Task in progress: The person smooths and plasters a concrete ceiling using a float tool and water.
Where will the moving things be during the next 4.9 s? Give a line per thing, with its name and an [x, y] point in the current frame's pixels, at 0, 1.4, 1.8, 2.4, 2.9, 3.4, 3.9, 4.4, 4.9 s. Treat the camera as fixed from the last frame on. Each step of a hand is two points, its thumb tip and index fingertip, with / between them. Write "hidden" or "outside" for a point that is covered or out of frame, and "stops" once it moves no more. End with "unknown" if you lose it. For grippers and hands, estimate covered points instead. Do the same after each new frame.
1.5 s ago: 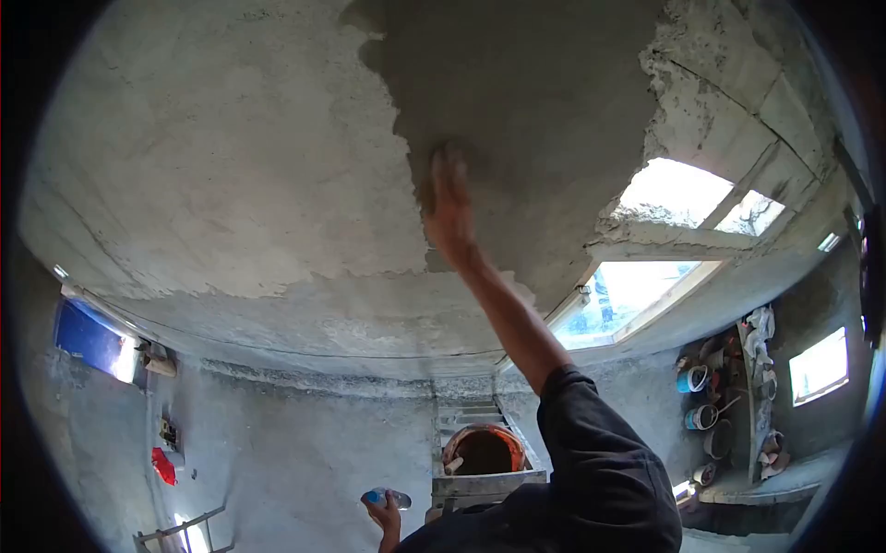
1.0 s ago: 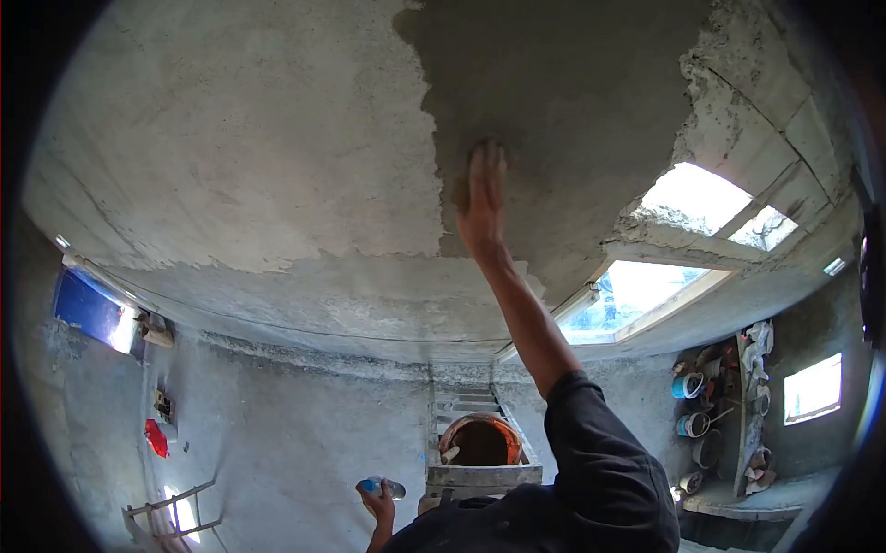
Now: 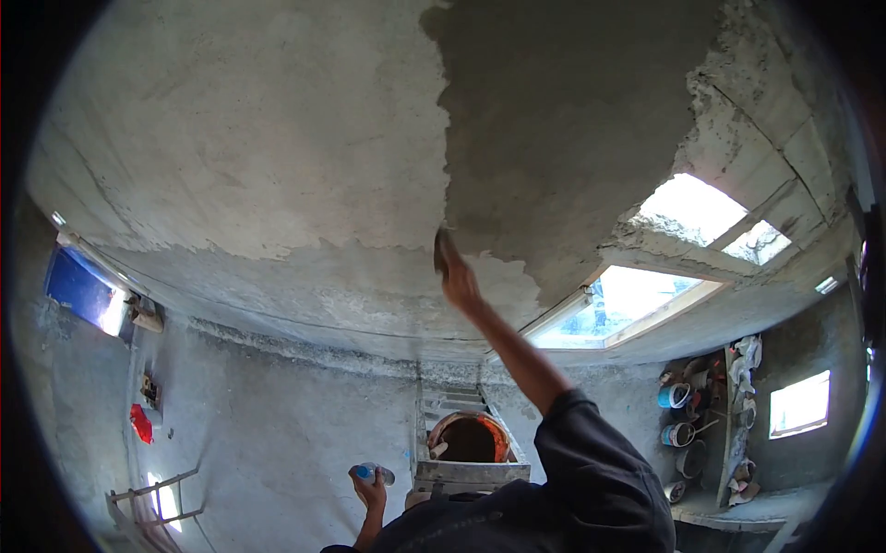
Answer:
flat rectangular sponge float: [440, 249] [555, 410] [550, 319] [543, 181] [506, 194] [503, 194] [499, 190] [435, 217] [506, 373]
clear plastic water bottle with blue cap: [372, 474] [497, 453] [452, 459] [397, 474] [384, 459] [389, 461] [388, 463] [391, 462] [419, 453]
left hand: [379, 469]/[358, 467] [519, 462]/[499, 435] [472, 464]/[453, 447] [408, 462]/[389, 456] [396, 450]/[375, 440] [400, 448]/[379, 443] [399, 450]/[380, 444] [403, 449]/[382, 443] [435, 445]/[416, 432]
right hand: [450, 265]/[445, 234] [564, 408]/[558, 399] [564, 315]/[557, 303] [516, 183]/[558, 182] [474, 206]/[514, 204] [511, 196]/[509, 202] [523, 185]/[518, 190] [453, 207]/[452, 206] [541, 353]/[527, 350]

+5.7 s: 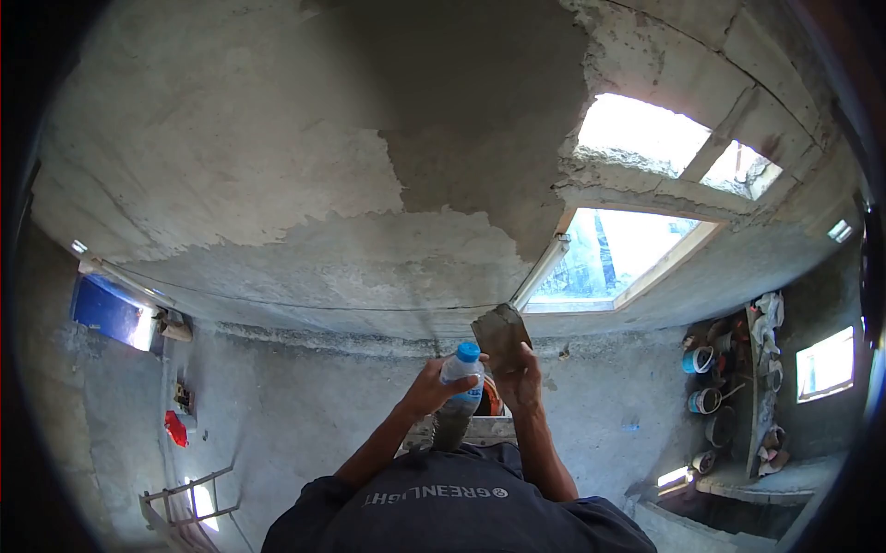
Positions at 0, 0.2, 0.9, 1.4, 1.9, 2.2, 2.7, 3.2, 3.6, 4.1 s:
flat rectangular sponge float: [501, 336] [498, 340] [494, 370] [494, 360] [480, 360] [476, 363] [476, 356] [481, 321] [481, 315] [475, 335]
clear plastic water bottle with blue cap: [458, 390] [461, 399] [442, 400] [435, 393] [422, 394] [414, 394] [417, 401] [419, 366] [409, 371] [421, 384]
left hand: [476, 378]/[482, 361] [491, 397]/[486, 383] [474, 398]/[456, 381] [467, 393]/[447, 373] [444, 393]/[427, 363] [444, 382]/[437, 372] [457, 386]/[441, 378] [439, 368]/[431, 351] [435, 355]/[422, 350] [452, 356]/[443, 359]
right hand: [521, 345]/[501, 329] [509, 341]/[500, 328] [493, 362]/[488, 357] [498, 355]/[490, 348] [478, 357]/[477, 350] [478, 357]/[476, 348] [482, 354]/[477, 345] [484, 316]/[477, 312] [482, 309]/[478, 303] [474, 330]/[471, 325]

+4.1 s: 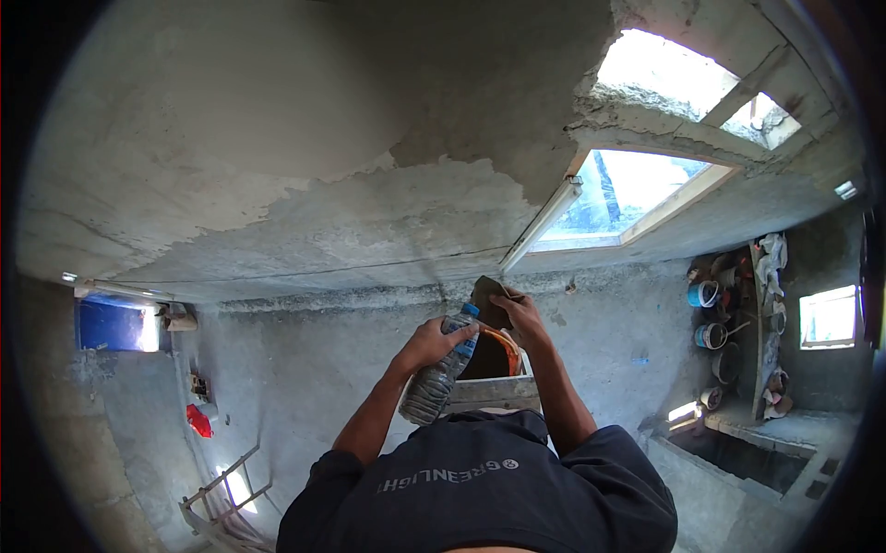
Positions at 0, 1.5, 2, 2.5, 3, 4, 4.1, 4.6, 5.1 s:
flat rectangular sponge float: [493, 301] [559, 54] [499, 97] [510, 71] [497, 74] [509, 97] [552, 75] [567, 77] [568, 98]
clear plastic water bottle with blue cap: [442, 364] [410, 381] stops
left hand: [471, 331]/[461, 331] [424, 362]/[411, 356] [430, 364]/[413, 356] [427, 363]/[414, 358] [424, 362]/[408, 357] [427, 364]/[411, 359] stops
right hand: [492, 298]/[488, 291] [553, 68]/[554, 38] [509, 116]/[495, 83] [508, 95]/[499, 64] [498, 93]/[488, 60] [516, 112]/[511, 75] [548, 91]/[559, 53] [562, 89]/[578, 55] [557, 109]/[582, 84]

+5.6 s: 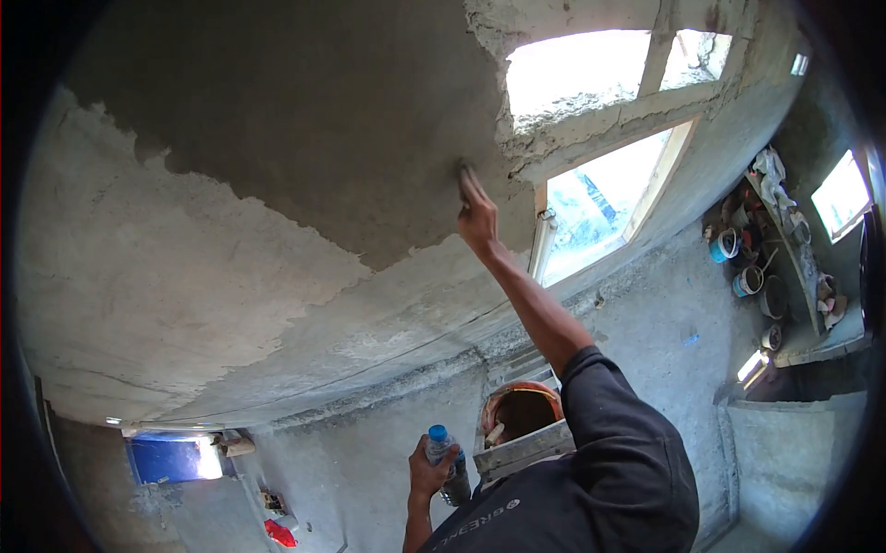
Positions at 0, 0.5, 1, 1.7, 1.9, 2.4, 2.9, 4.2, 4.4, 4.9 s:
flat rectangular sponge float: [464, 182] [438, 231] [508, 397] [534, 380] [549, 368] [593, 342] [450, 279] [313, 204] [297, 178] [302, 174]
clear plastic water bottle with blue cap: [447, 463] [447, 456] [480, 457] [501, 450] [506, 439] [490, 441] [445, 457] [418, 460] stops
left hand: [457, 446]/[445, 443] [458, 440]/[443, 437] [512, 424]/[482, 420] [536, 423]/[507, 410] [539, 430]/[516, 404] [511, 440]/[488, 418] [460, 450]/[440, 440] [426, 452]/[413, 448] stops
right hand: [469, 202]/[463, 168] [444, 241]/[432, 220] [507, 390]/[501, 387] [534, 374]/[529, 374] [549, 361]/[543, 355] [595, 332]/[588, 323] [449, 270]/[447, 262] [335, 216]/[296, 205] [314, 196]/[277, 187] [322, 197]/[285, 183]

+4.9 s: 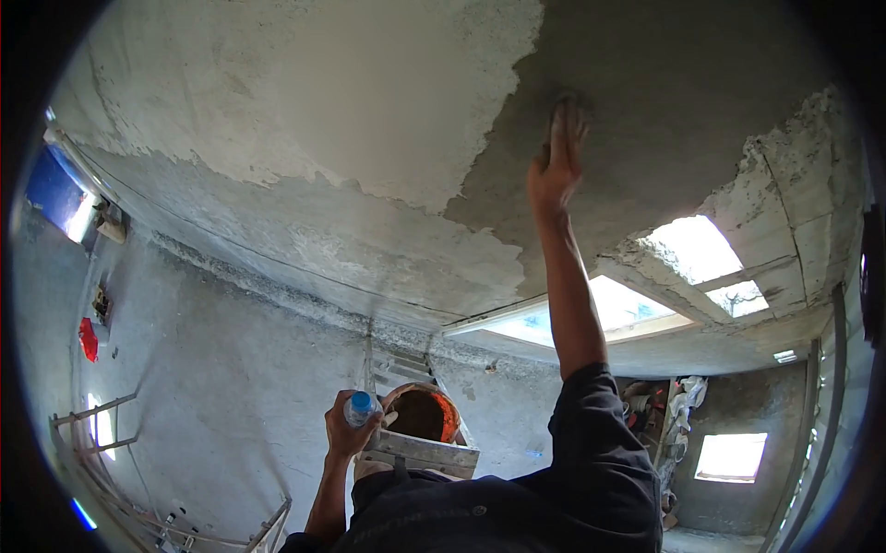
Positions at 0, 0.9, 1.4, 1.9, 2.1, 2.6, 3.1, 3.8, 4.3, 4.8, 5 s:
flat rectangular sponge float: [565, 119] [490, 179] [506, 183] [518, 169] [490, 228] [539, 165] [547, 168] [528, 147] [570, 165] [563, 170] [461, 207]
clear plastic water bottle with blue cap: [363, 412] [362, 413] [364, 412] [363, 410] [362, 410] [360, 406] [351, 420] [351, 420] [347, 423] [349, 419] [357, 416]
left hand: [383, 413]/[360, 399] [382, 413]/[360, 397] [385, 413]/[362, 397] [383, 410]/[362, 396] [382, 411]/[361, 397] [382, 409]/[363, 394] [366, 412]/[346, 403] [365, 411]/[345, 402] [363, 413]/[343, 405] [365, 410]/[346, 401] [371, 408]/[352, 398]
right hand: [543, 144]/[553, 107] [484, 200]/[475, 175] [504, 202]/[500, 173] [507, 192]/[506, 166] [489, 238]/[489, 213] [556, 157]/[553, 154] [521, 161]/[560, 155] [497, 159]/[528, 141] [548, 173]/[574, 158] [535, 177]/[562, 166] [464, 212]/[477, 191]

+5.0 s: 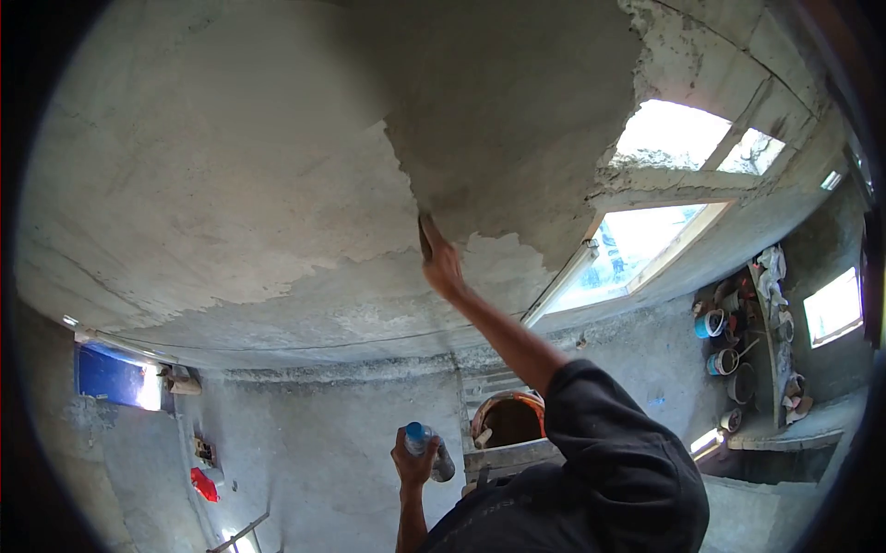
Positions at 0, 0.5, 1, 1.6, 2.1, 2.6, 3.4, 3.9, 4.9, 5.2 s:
flat rectangular sponge float: [425, 236] [512, 404] [555, 396] [626, 401] [591, 385] [557, 368] [578, 174] [451, 119] [422, 126] [486, 109]
clear plastic water bottle with blue cap: [428, 449] [475, 455] [509, 459] [537, 451] [535, 453] [495, 458] [446, 452] [429, 452] stops
left hand: [436, 438]/[418, 435] [508, 434]/[487, 430] [553, 433]/[525, 422] [564, 445]/[539, 424] [556, 451]/[528, 431] [515, 455]/[491, 444] [462, 444]/[443, 437] [440, 443]/[422, 441] stops
right hand: [431, 238]/[430, 215] [509, 400]/[504, 395] [556, 389]/[551, 384] [629, 388]/[626, 383] [595, 378]/[590, 372] [560, 361]/[554, 356] [575, 174]/[586, 164] [472, 134]/[459, 96] [430, 153]/[412, 127] [478, 119]/[473, 86]

